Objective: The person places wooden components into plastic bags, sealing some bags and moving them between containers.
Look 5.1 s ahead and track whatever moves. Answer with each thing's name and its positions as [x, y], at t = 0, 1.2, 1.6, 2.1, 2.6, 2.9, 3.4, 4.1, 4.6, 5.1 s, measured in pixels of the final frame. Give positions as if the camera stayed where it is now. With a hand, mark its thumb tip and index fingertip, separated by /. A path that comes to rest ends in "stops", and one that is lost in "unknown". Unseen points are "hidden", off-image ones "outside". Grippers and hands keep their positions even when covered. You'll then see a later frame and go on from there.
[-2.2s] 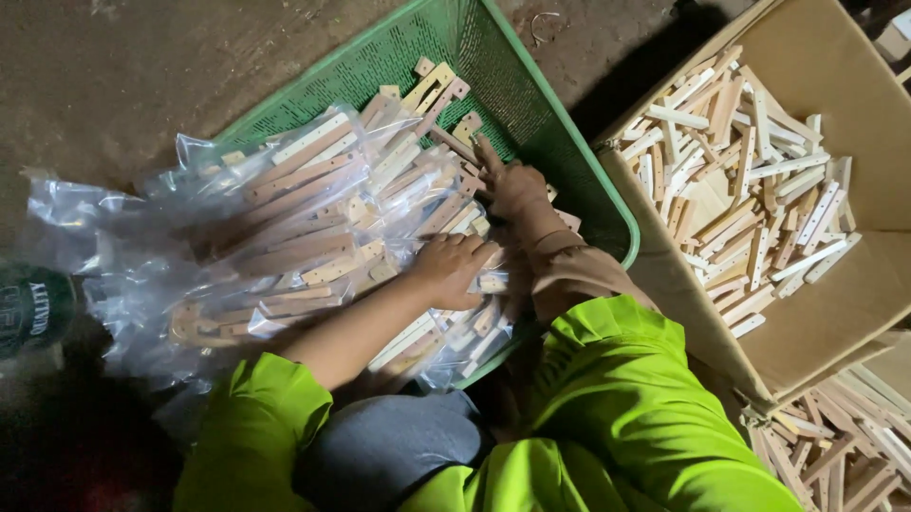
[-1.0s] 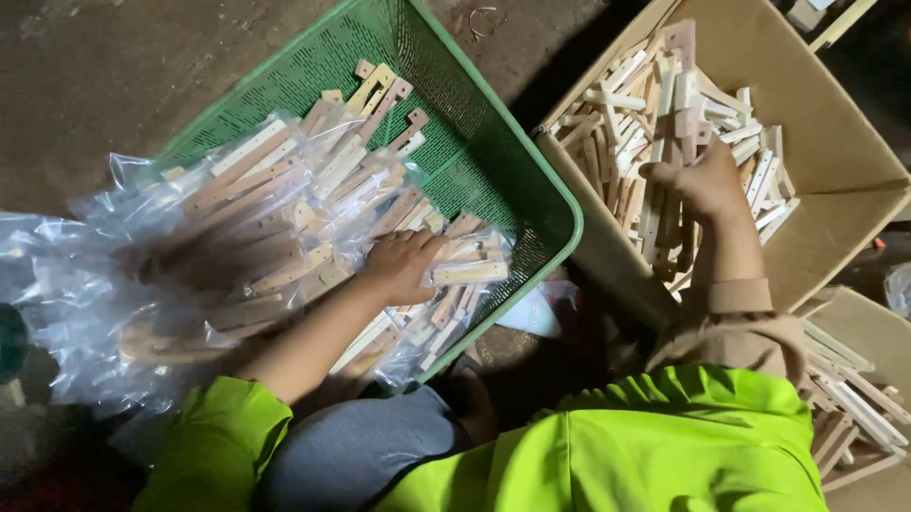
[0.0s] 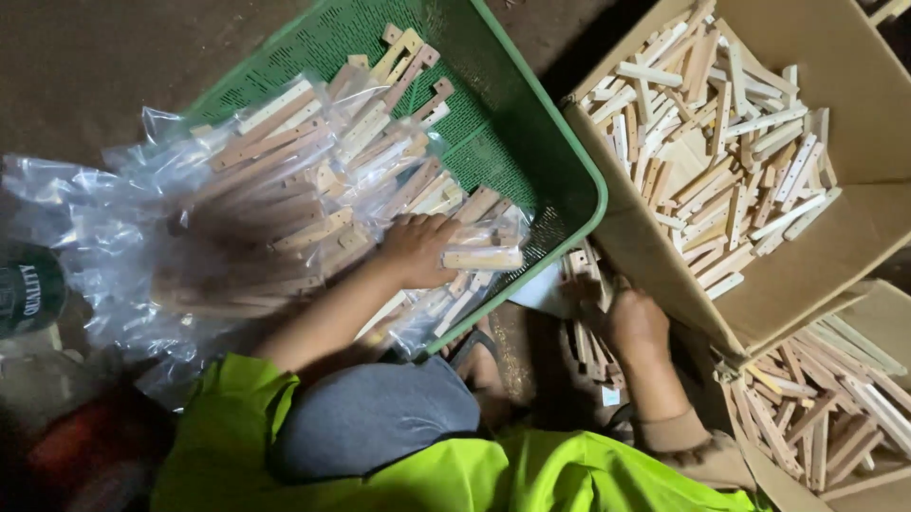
bunch of yellow and brown notched strips: [406, 74] [414, 66] [419, 72] [430, 72] [438, 77] [429, 74] [414, 83] [411, 101] [429, 68] [636, 322]
clear bag of white and brown strips: [263, 131] [263, 131] [263, 131] [263, 131] [263, 131] [263, 131] [251, 138] [266, 144] [284, 155] [307, 134]
left hand: [452, 274]/[456, 223] [393, 108]/[361, 64] [397, 100]/[365, 89] [417, 114]/[398, 46] [436, 120]/[412, 50] [408, 127]/[385, 41] [416, 167]/[410, 147] [418, 189]/[410, 178] [428, 195]/[428, 187] [430, 151]/[422, 150]
right hand: [605, 314]/[625, 293] [454, 200]/[446, 169] [471, 188]/[463, 179] [448, 202]/[451, 162] [441, 185]/[444, 178] [457, 133]/[458, 108] [384, 120]/[382, 95] [407, 125]/[402, 107] [467, 76]/[468, 33] [640, 382]/[658, 344]

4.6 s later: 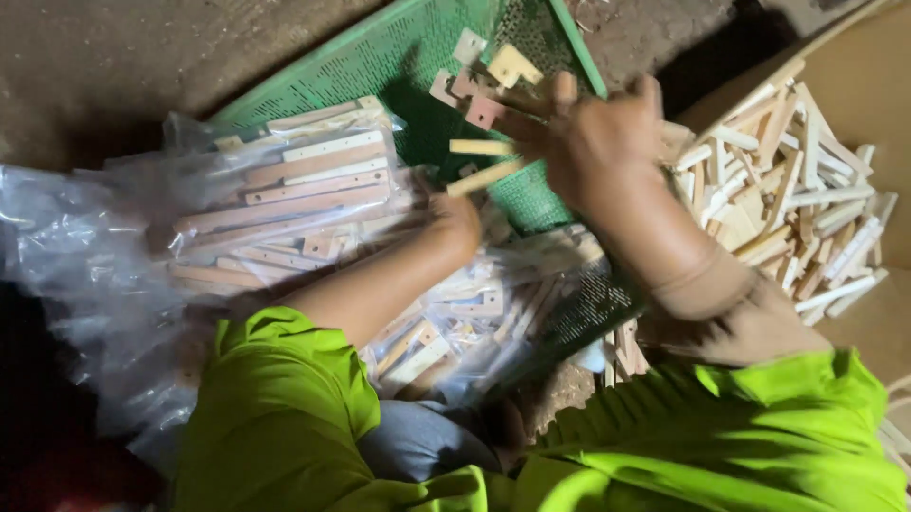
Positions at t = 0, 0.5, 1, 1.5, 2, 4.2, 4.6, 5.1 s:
bunch of yellow and brown notched strips: [520, 117] [676, 390] [658, 353] [649, 345] [640, 338] stops
clear bag of white and brown strips: [313, 171] [340, 147] [375, 133] [440, 124] [440, 124] [440, 124] hidden hidden
clear bag of wooden parts: hidden [551, 271] [551, 271] [551, 271] [551, 271] [515, 151] [476, 113] [471, 139]
clear bag of wooden parts: hidden hidden hidden hidden [541, 305] [536, 281] [535, 274] [533, 260]
left hand: [463, 224]/[461, 214] [471, 177]/[459, 172] [501, 159]/[491, 156] [714, 290]/[714, 251] [510, 241]/[504, 240] [509, 355]/[498, 316] [473, 340]/[481, 336] [518, 260]/[510, 270]
right hand: [564, 133]/[566, 80] [682, 461]/[698, 418] [690, 391]/[694, 379] [614, 286]/[613, 271] [667, 398]/[683, 405] [605, 182]/[611, 204] [520, 82]/[505, 62] [546, 288]/[536, 239]

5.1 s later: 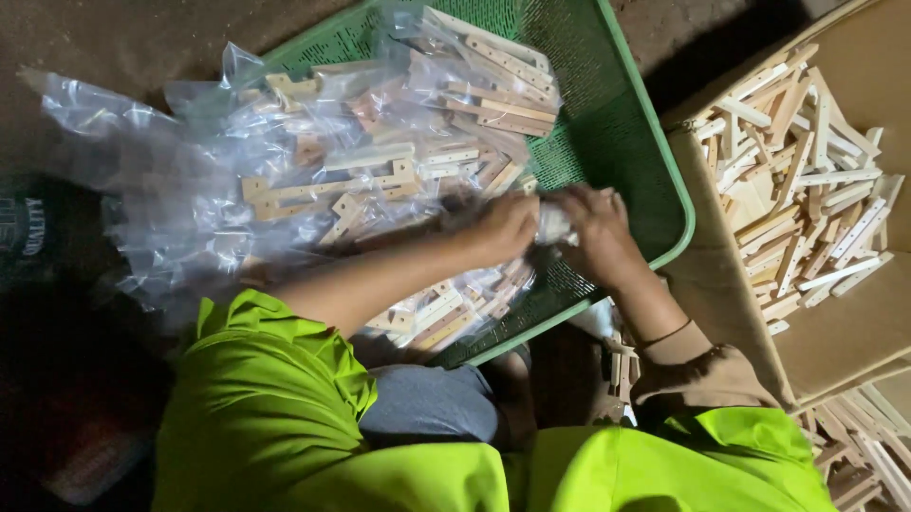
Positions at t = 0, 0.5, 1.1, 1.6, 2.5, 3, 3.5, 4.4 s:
clear bag of wooden parts: [548, 222] [515, 30] [497, 50] [497, 50] [497, 50] [497, 50] [497, 50] hidden
clear bag of wooden parts: hidden [516, 267] [558, 231] [550, 173] [485, 122] [516, 145] stops
clear bag of wooden parts: hidden hidden hidden hidden [359, 296] [359, 296] [353, 287] [416, 235]
single notched wooden strip: hidden hidden hidden [560, 258] [551, 265] [751, 339] [679, 329] [675, 331]
left hand: [536, 213]/[528, 223] outside [517, 289]/[508, 276] [583, 201]/[575, 146] [412, 116]/[410, 107] [288, 265]/[280, 238] [284, 291]/[236, 254] [421, 204]/[379, 226]
right hand: [561, 245]/[554, 194] [542, 275]/[518, 241] [525, 275]/[523, 250] [557, 197]/[560, 161] [592, 249]/[594, 239] [813, 381]/[815, 368] [699, 382]/[721, 369] [636, 374]/[645, 357]

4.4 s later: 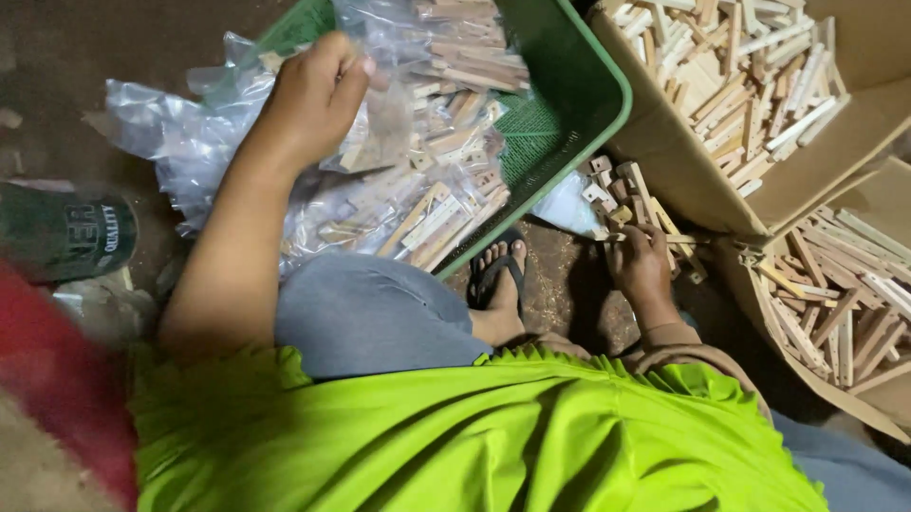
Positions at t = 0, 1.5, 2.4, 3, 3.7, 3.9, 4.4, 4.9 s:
clear bag of wooden parts: [382, 125] [491, 93] [491, 93] [480, 94] [451, 106] [490, 109] stops
red and clear packet of bags: [569, 206] [579, 248] [588, 248] [569, 245] [570, 255] [568, 243] hidden hidden
clear plastic bag: hidden hidden hidden hidden hidden hidden [700, 226] [772, 267]
left hand: [362, 63]/[337, 86] [557, 238]/[565, 229] [577, 246]/[580, 238] [462, 103]/[429, 86] [394, 68]/[381, 61] [479, 66]/[469, 42] [584, 228]/[588, 220] [750, 295]/[802, 218]
right hand: [618, 248]/[623, 231] [585, 283]/[592, 264] [612, 253]/[611, 258] [596, 266]/[593, 257] [577, 267]/[586, 258] [583, 247]/[589, 246] [796, 231]/[793, 227] [832, 248]/[813, 248]

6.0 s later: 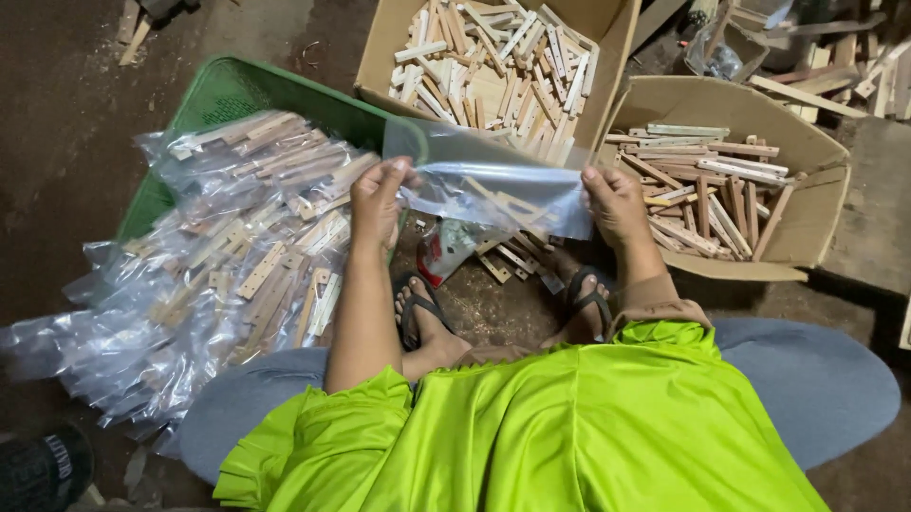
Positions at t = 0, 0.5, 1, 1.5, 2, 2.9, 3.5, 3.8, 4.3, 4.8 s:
clear plastic bag: [488, 179] [505, 215] [528, 241] [497, 188] [466, 176] [441, 164] [456, 167] [464, 173] [465, 173] [448, 189]
pair of long wooden sticks: hidden hidden hidden hidden hidden hidden [606, 171] [660, 129] [516, 153] [486, 191]
left hand: [403, 165]/[405, 168] [503, 216]/[483, 225] [531, 235]/[530, 229] [499, 211]/[497, 217] [458, 206]/[453, 188] [433, 160]/[432, 156] [471, 163]/[470, 159] [464, 161]/[467, 155] [444, 166]/[448, 159] [471, 172]/[473, 169]
right hand: [581, 162]/[584, 182] [514, 202]/[522, 199] [507, 203]/[517, 197] [526, 208]/[530, 186] [504, 238]/[503, 203] [625, 166]/[625, 159] [614, 180]/[604, 156] [643, 150]/[648, 122] [549, 138]/[565, 122] [476, 189]/[481, 175]

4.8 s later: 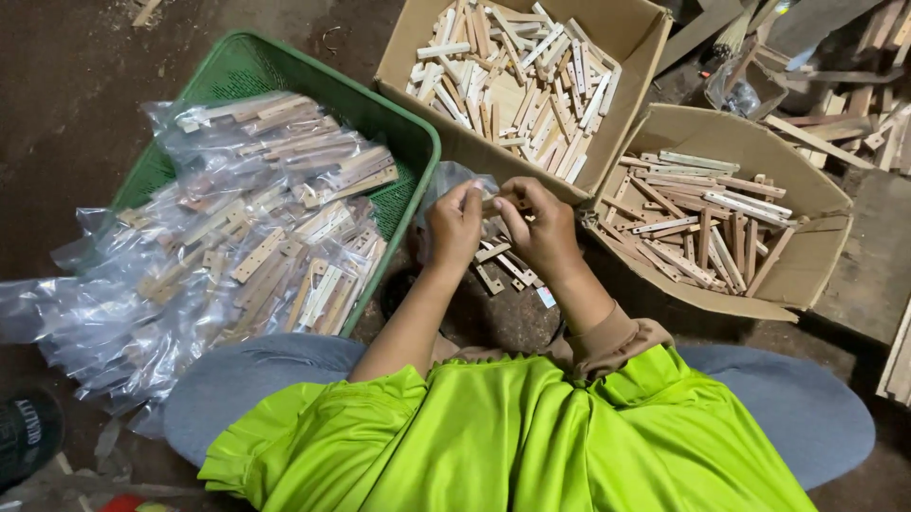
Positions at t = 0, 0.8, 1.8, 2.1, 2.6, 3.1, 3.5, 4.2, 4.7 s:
clear plastic bag: [458, 196] [471, 188] [471, 198] [470, 208] [461, 213] [465, 209] [468, 210] [463, 210] [459, 215]
short wooden sticks: hidden [573, 125] [509, 202] hidden hidden hidden hidden hidden hidden
pair of notched wooden strips: hidden hidden hidden hidden [527, 219] [527, 219] [522, 221] [512, 206] [607, 156]
left hand: [484, 183]/[486, 179] [474, 171]/[478, 170] [477, 182]/[486, 181] [465, 186]/[474, 188] [454, 188]/[461, 190] [457, 193]/[464, 194] [460, 192]/[467, 193] [458, 190]/[465, 192] [457, 187]/[462, 184]
right hand: [488, 202]/[495, 188] [568, 148]/[582, 146] [505, 198]/[503, 181] [531, 263]/[533, 229] [561, 245]/[567, 244] [549, 259]/[561, 258] [542, 239]/[546, 225] [525, 240]/[538, 230] [637, 168]/[640, 154]

